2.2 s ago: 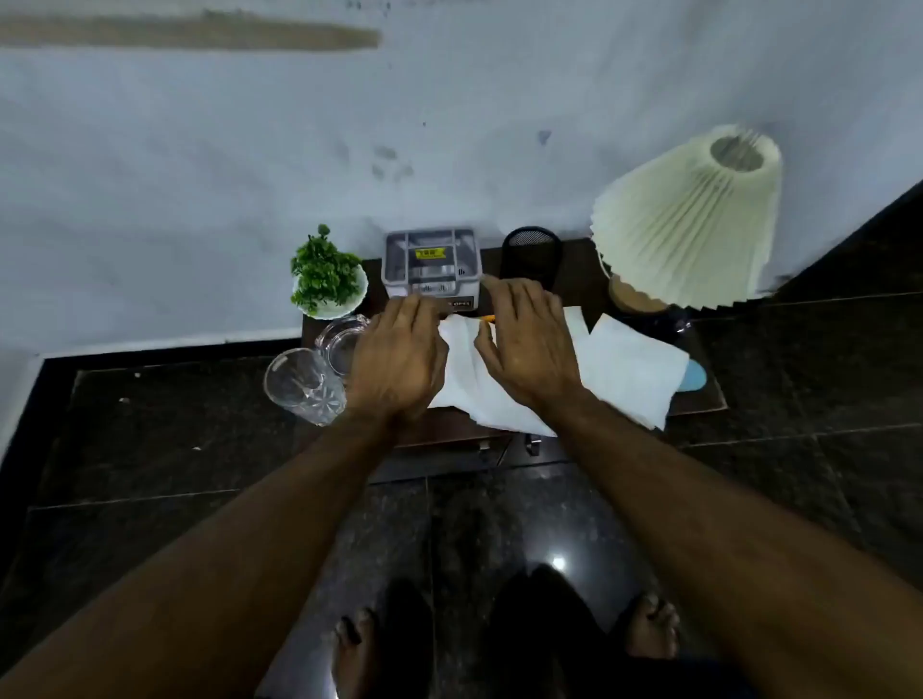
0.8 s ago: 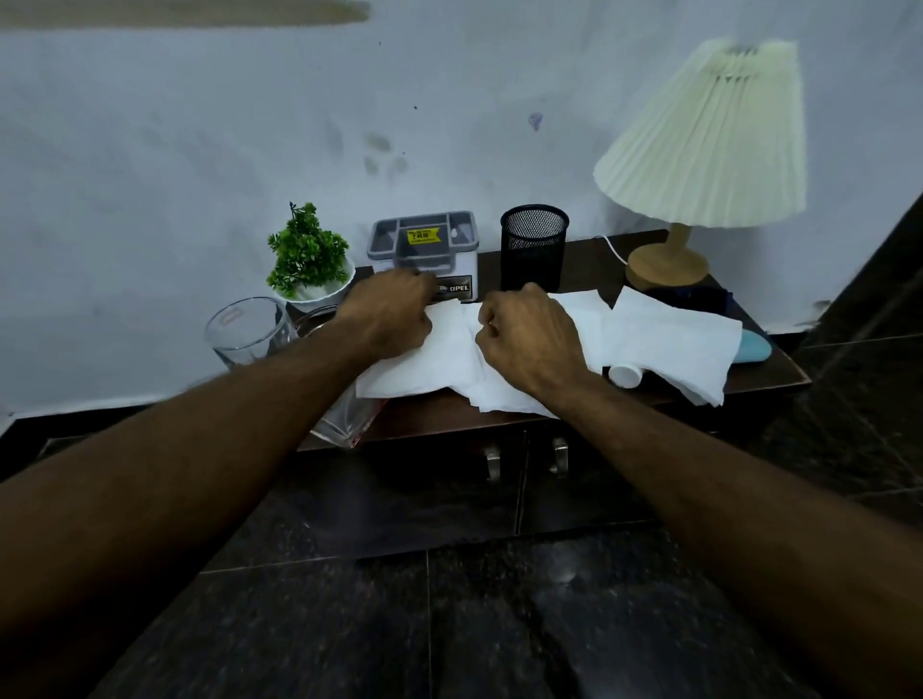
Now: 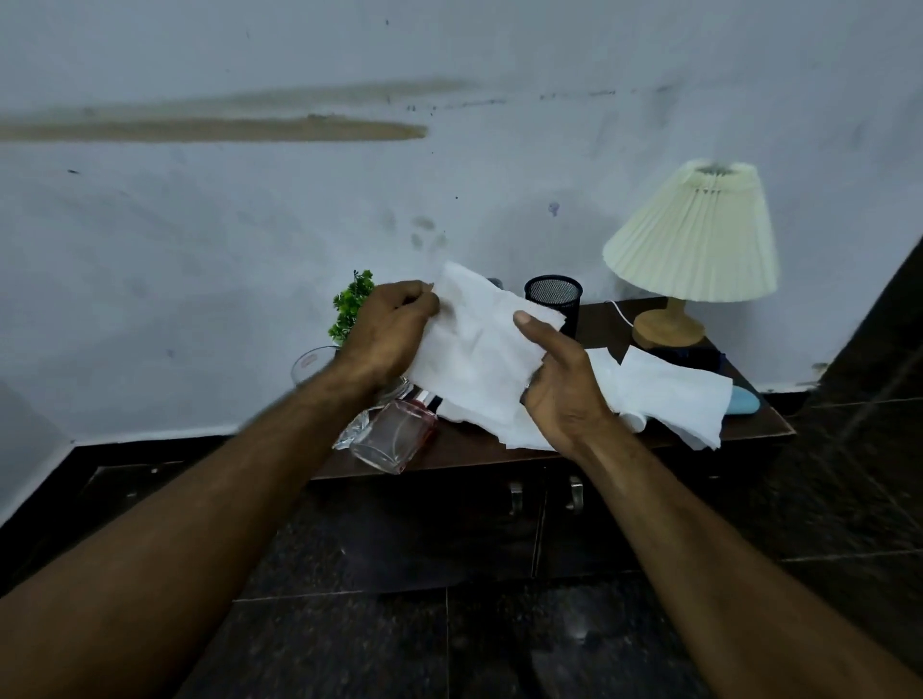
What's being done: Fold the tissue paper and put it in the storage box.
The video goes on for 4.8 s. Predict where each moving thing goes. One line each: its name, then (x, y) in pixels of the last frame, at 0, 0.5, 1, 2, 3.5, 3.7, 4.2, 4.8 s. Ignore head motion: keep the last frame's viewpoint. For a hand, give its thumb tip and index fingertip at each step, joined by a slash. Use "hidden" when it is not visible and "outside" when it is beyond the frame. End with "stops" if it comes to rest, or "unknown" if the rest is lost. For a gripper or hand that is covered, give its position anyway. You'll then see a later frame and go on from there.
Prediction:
white tissue paper: (479, 346) (473, 360) (478, 357) (481, 370) (461, 410) (463, 417) (450, 399) (453, 396)
left hand: (431, 305)/(439, 325) (421, 336)/(432, 339) (447, 350)/(449, 336) (413, 325)/(445, 342) (455, 334)/(464, 350) (471, 347)/(466, 355) (448, 327)/(446, 336) (443, 321)/(441, 334)
right hand: (513, 319)/(494, 308) (494, 353)/(498, 334) (498, 362)/(503, 340) (547, 377)/(522, 360) (486, 370)/(483, 392) (480, 364)/(478, 387) (482, 372)/(466, 386) (478, 360)/(459, 377)

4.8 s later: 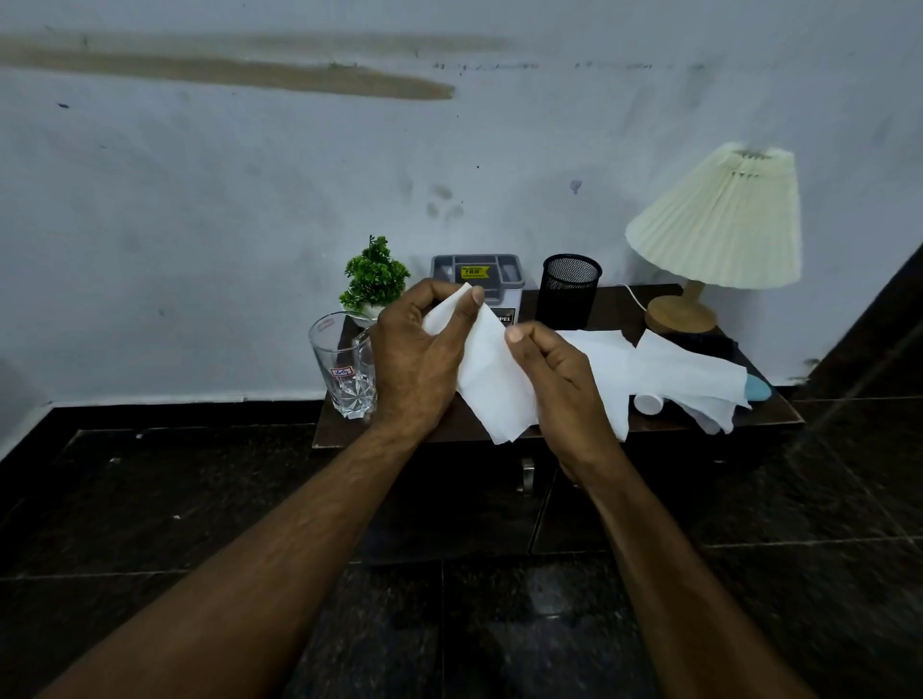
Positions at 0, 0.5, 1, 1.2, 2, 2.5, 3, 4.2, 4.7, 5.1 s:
white tissue paper: (489, 366) (483, 354) (489, 369) (487, 358) (477, 327) (530, 286) (527, 234) (502, 252) stops
white tissue paper: (545, 382) (545, 382) (545, 382) (545, 382) (545, 382) (545, 382) (545, 382) (545, 382) (563, 386) (563, 379)
left hand: (478, 288)/(473, 303) (464, 280)/(461, 292) (492, 301)/(484, 308) (476, 287)/(474, 301) (443, 277)/(445, 292) (459, 314)/(456, 305) (467, 327)/(465, 319) (472, 333)/(471, 325) (491, 339)/(491, 329) (492, 338)/(492, 329)
right hand: (512, 332)/(491, 348) (525, 352)/(514, 382) (498, 321)/(496, 345) (508, 334)/(505, 360) (504, 345)/(511, 334) (558, 288)/(558, 272) (563, 227)/(552, 225) (544, 327)/(539, 311) (577, 445)/(565, 405) (572, 415)/(566, 396)

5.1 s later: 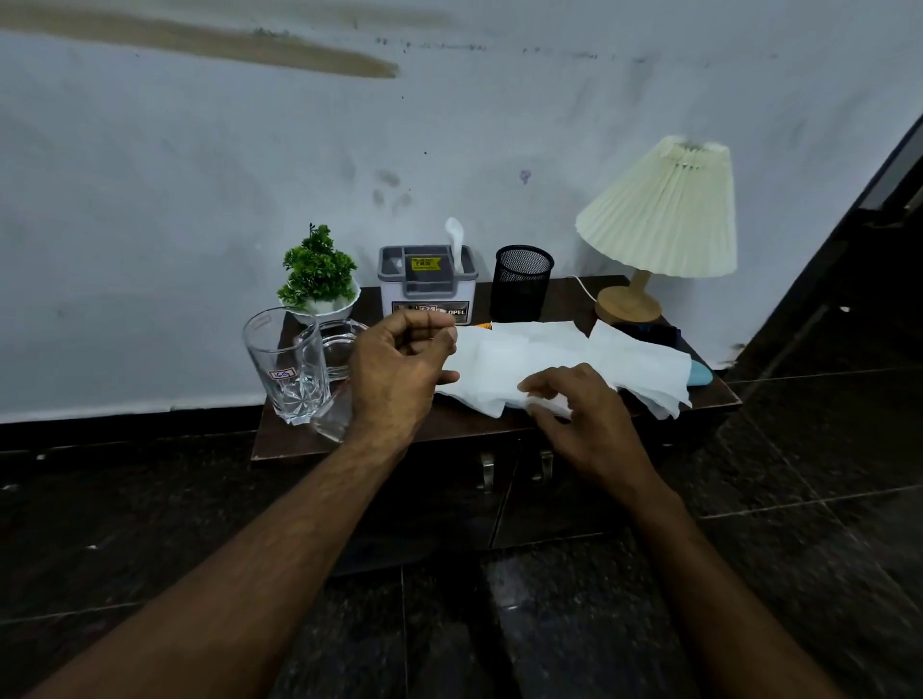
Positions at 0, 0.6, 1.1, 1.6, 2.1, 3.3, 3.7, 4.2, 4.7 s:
white tissue paper: (528, 372) (497, 324) (481, 322) (486, 319) (485, 346) (455, 379) (446, 387) (458, 377) (449, 367)
left hand: (448, 331)/(448, 321) (462, 355)/(479, 347) (458, 336)/(455, 326) (436, 323)/(443, 314) (412, 319)/(435, 319) (456, 321)/(446, 322) (450, 316)/(449, 328) (449, 311)/(450, 324) (430, 299)/(433, 319)
right hand: (531, 407)/(524, 388) (528, 318)/(522, 304) (513, 331)/(515, 309) (538, 337)/(538, 319) (540, 349)/(532, 340) (461, 336)/(456, 365) (458, 339)/(452, 363) (468, 337)/(471, 372) (473, 340)/(471, 371)

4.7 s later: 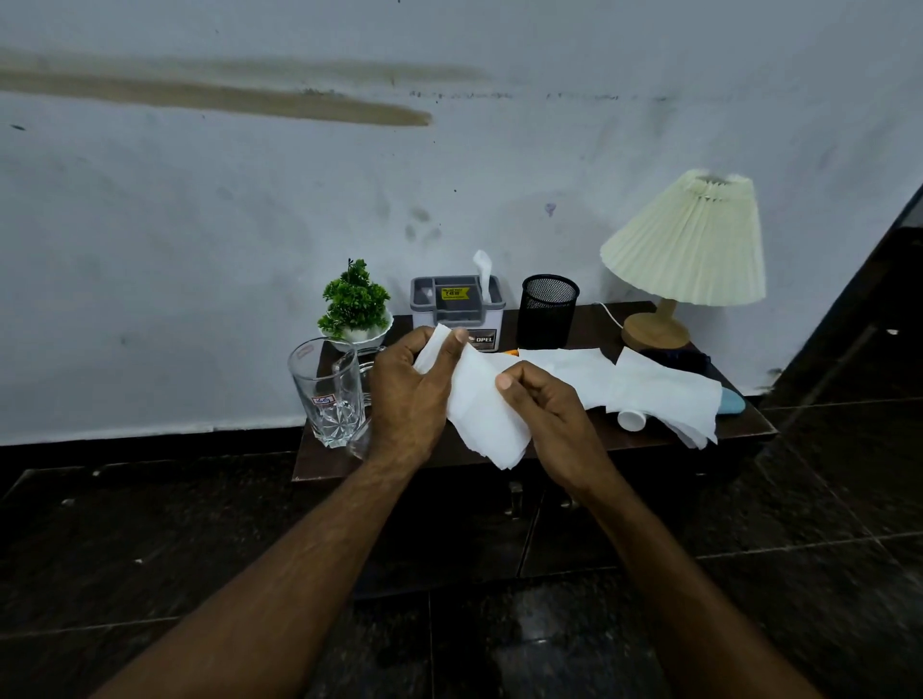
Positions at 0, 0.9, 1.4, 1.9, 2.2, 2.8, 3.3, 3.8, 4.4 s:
white tissue paper: (483, 399) (475, 391) (465, 376) (491, 360) (507, 352) (512, 305) (432, 261) (406, 263) (412, 274)
left hand: (461, 330)/(464, 349) (453, 319)/(458, 341) (421, 310)/(432, 322) (426, 315)/(438, 318) (464, 334)/(452, 316) (441, 365)/(438, 351) (445, 387)/(453, 374) (442, 391)/(452, 373) (435, 378)/(447, 366)
right hand: (502, 370)/(500, 399) (487, 361)/(486, 389) (512, 374)/(496, 373) (517, 366)/(521, 353) (537, 360)/(541, 346) (545, 318)/(551, 305) (462, 238)/(457, 228) (432, 262)/(426, 252) (420, 258)/(432, 244)

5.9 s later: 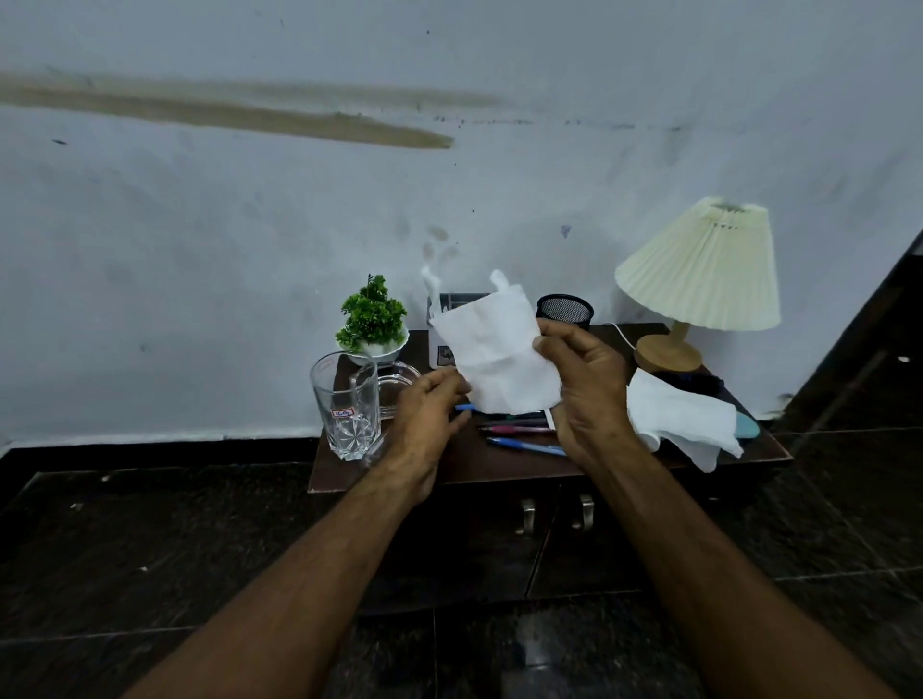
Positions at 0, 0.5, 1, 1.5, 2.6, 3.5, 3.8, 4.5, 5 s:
white tissue paper: (499, 350) (494, 370) (506, 370) (510, 386) (501, 395) (499, 429) (500, 433) (498, 430) (486, 400)
left hand: (463, 382)/(473, 377) (470, 361)/(464, 347) (472, 374)/(465, 350) (461, 377)/(464, 355) (479, 368)/(475, 368) (493, 376)/(488, 383) (500, 376)/(493, 390) (496, 372)/(490, 383) (471, 346)/(466, 360)
right hand: (535, 344)/(532, 327) (542, 356)/(540, 342) (542, 372)/(542, 350) (557, 382)/(555, 360) (557, 400)/(542, 386) (503, 390)/(499, 403) (504, 391)/(500, 405) (503, 391)/(495, 406) (525, 400)/(517, 411)

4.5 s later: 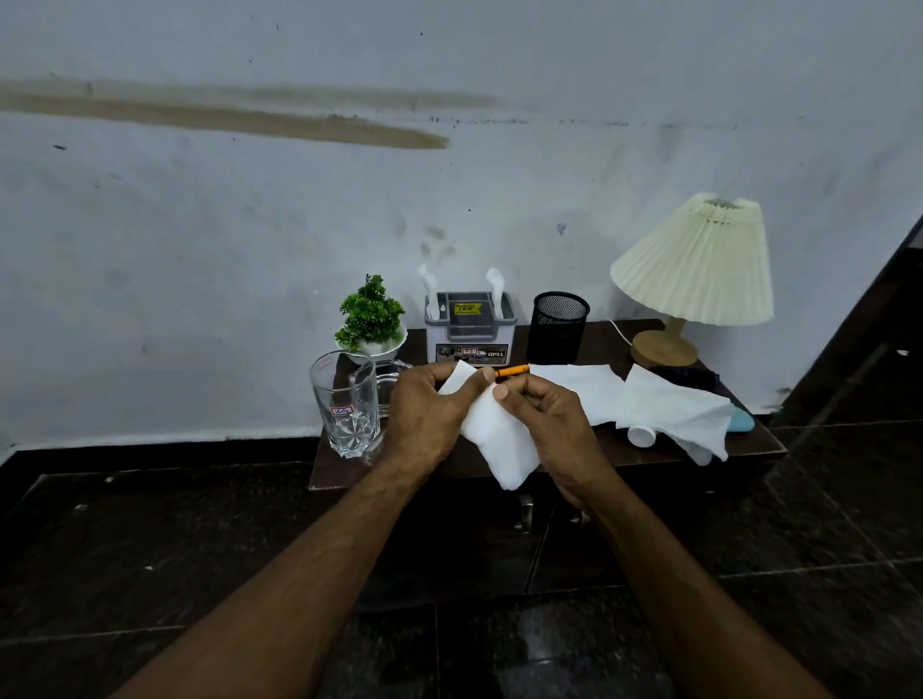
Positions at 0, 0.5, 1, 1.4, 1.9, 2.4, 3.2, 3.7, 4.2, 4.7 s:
white tissue paper: (495, 427) (482, 397) (478, 382) (497, 366) (520, 295) (472, 249) (473, 266) (469, 274) (463, 282) (464, 283)
left hand: (492, 370)/(487, 380) (467, 344)/(463, 358) (451, 336)/(452, 348) (465, 355)/(458, 342) (456, 372)/(456, 362) (489, 395)/(492, 384) stops
right hand: (500, 388)/(492, 403) (521, 396)/(514, 407) (501, 388)/(484, 380) (517, 372)/(519, 357) (543, 300)/(545, 284) (507, 239)/(483, 235) (505, 242)/(478, 245) (494, 246)/(467, 254) (476, 265)/(457, 271) (462, 272)/(454, 258)

